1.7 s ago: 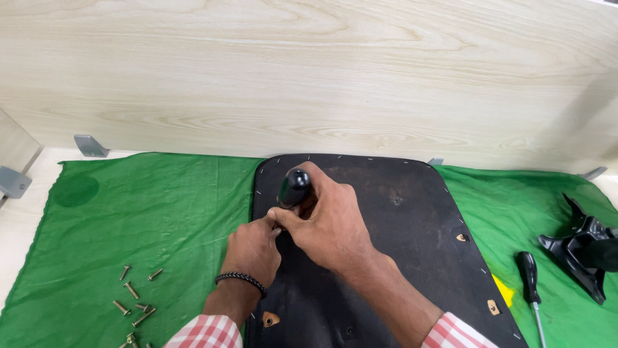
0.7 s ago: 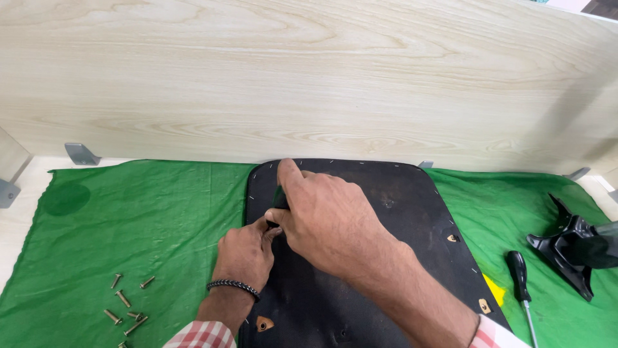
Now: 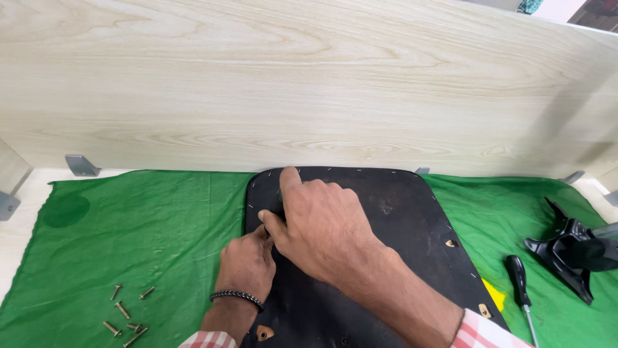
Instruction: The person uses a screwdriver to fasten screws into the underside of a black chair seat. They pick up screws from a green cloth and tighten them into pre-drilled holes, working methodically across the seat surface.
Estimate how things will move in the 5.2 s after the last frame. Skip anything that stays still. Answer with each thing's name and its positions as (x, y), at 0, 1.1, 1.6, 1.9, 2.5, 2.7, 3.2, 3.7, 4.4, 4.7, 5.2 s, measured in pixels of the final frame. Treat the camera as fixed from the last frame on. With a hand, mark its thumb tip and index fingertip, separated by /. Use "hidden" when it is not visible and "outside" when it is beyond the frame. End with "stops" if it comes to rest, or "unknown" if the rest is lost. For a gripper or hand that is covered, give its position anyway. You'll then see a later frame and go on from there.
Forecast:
black-handled screwdriver: (278, 207) (284, 204) (349, 259) (369, 287) (363, 295) (361, 295) (357, 293) (356, 298) (345, 299) (353, 302) (347, 271)
brass screw: (123, 310) (123, 310) (123, 310) (123, 310) (123, 310) (123, 310) hidden hidden (213, 290) (262, 300) (262, 312)
left hand: (269, 238)/(273, 233) (274, 237)/(271, 235) (264, 278)/(262, 249) (270, 299)/(266, 258) (225, 331)/(211, 305) (196, 347)/(179, 309) (144, 332)/(133, 299) (129, 323)/(117, 306) (220, 294)/(215, 279) (265, 306)/(263, 294) (264, 317)/(266, 305)
right hand: (266, 216)/(299, 201) (265, 223)/(295, 205) (369, 228)/(365, 249) (384, 268)/(388, 289) (368, 282)/(372, 299) (366, 281)/(369, 299) (368, 278)/(366, 298) (366, 283)/(365, 302) (356, 282)/(353, 298) (365, 285)/(358, 299) (353, 255)/(350, 267)

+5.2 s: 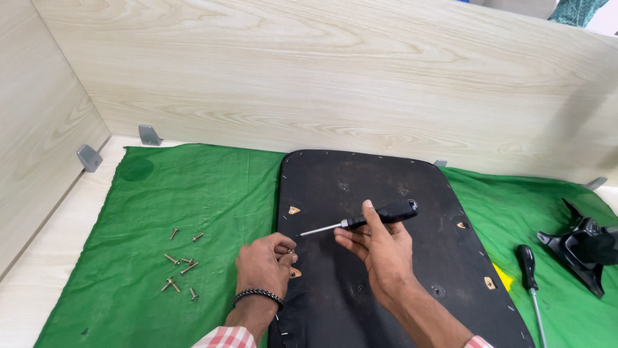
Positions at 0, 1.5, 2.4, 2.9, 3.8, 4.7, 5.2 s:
black-handled screwdriver: (363, 219) (345, 225) (330, 232) (331, 236) (322, 230) (292, 219) (303, 208)
brass screw: (291, 253) (294, 271) (290, 272) (289, 273) hidden hidden hidden
left hand: (292, 256)/(294, 248) (296, 279)/(294, 263) (303, 273)/(292, 271) (303, 276)/(295, 273) (298, 268)/(297, 260) (300, 265)/(288, 264) (295, 264)/(296, 259)
right hand: (369, 205)/(366, 218) (325, 225)/(333, 233) (310, 242)/(322, 244) (310, 242)/(320, 245) (287, 238)/(298, 238) (276, 252)/(293, 251) (294, 241)/(285, 224)

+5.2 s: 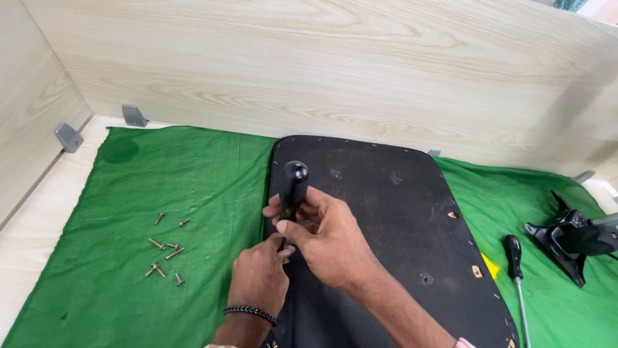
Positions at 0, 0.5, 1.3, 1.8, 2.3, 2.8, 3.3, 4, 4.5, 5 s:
black-handled screwdriver: (293, 191) (300, 206) (302, 202) (299, 192) (298, 208) (288, 207) (296, 209) (318, 216) (328, 207) (307, 202)
left hand: (284, 249)/(285, 244) (285, 251)/(283, 257) (289, 243)/(287, 251) (288, 245)/(290, 243) (282, 249)/(285, 254) (288, 243)/(289, 249) (294, 244)/(294, 249) (289, 251)/(297, 248) (297, 240)/(300, 244) (300, 239)/(299, 235)
right hand: (283, 225)/(274, 208) (266, 233)/(290, 225) (280, 233)/(284, 221) (286, 227)/(285, 217) (279, 237)/(282, 220) (278, 238)/(285, 224) (288, 237)/(279, 218) (298, 239)/(291, 220) (299, 235)/(314, 221) (303, 232)/(304, 212)

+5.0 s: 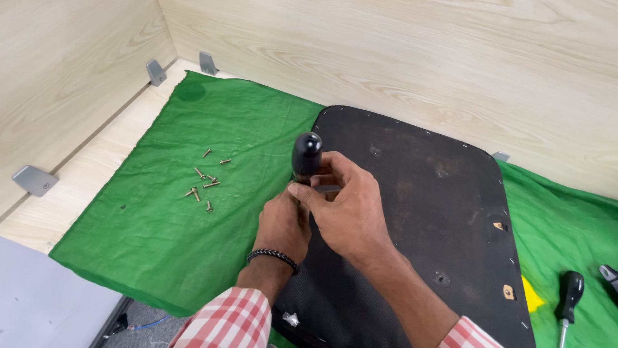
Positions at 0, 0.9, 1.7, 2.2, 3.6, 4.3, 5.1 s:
black-handled screwdriver: (306, 159) (320, 157) (318, 155) (323, 159) (310, 155) stops
left hand: (302, 201)/(303, 198) (307, 204)/(307, 203) (304, 203)/(304, 203) (300, 199)/(300, 204) (297, 206)/(301, 201) (297, 204)/(300, 207) (294, 201)/(292, 212)
right hand: (294, 187)/(302, 170) (299, 186)/(304, 169) (299, 186)/(299, 171) (303, 181)/(292, 159) (289, 182)/(288, 171) (286, 184)/(292, 171) (279, 186)/(298, 180)

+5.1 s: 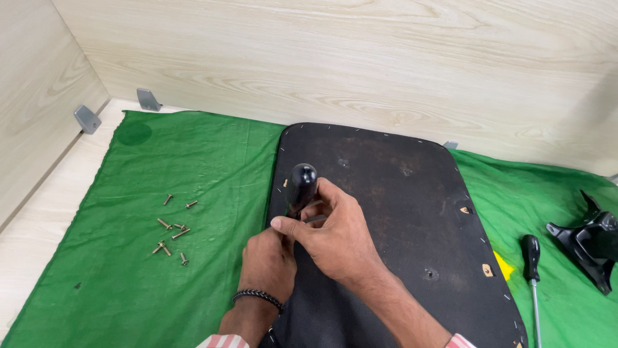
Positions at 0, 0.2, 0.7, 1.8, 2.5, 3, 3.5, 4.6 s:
black-handled screwdriver: (300, 190) (302, 187) (303, 197) (305, 196) (295, 192) (293, 196) (298, 194) (287, 184)
right hand: (279, 224)/(295, 214) (284, 222)/(281, 200) (276, 227)/(292, 219) (279, 226)/(287, 218) (276, 224)/(289, 211) (274, 228)/(293, 224) (273, 225)/(281, 216) (279, 219)/(281, 210)

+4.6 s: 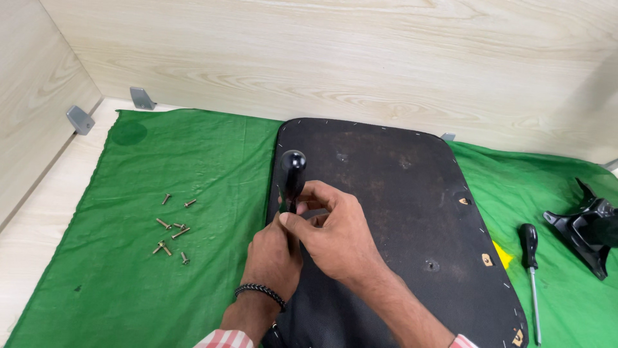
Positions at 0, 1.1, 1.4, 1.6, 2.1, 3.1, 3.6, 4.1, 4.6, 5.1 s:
black-handled screwdriver: (291, 180) (293, 187) (300, 193) (300, 183) (293, 180) (308, 199) (310, 195) (303, 188) (303, 186) (295, 189)
left hand: (293, 229)/(294, 227) (300, 229)/(298, 224) (296, 236)/(301, 234) (304, 232)/(303, 221) (291, 232)/(295, 212) (290, 245)/(296, 237) (290, 226)/(295, 224) (292, 228)/(293, 234) (290, 225)/(294, 225) (292, 227)/(293, 229)
right hand: (284, 215)/(285, 206) (280, 221)/(282, 210) (281, 226)/(293, 218) (284, 217)/(279, 201) (290, 220)/(281, 200) (279, 222)/(292, 213) (280, 222)/(297, 215) (285, 220)/(292, 210) (285, 220)/(286, 206) (283, 220)/(289, 211)

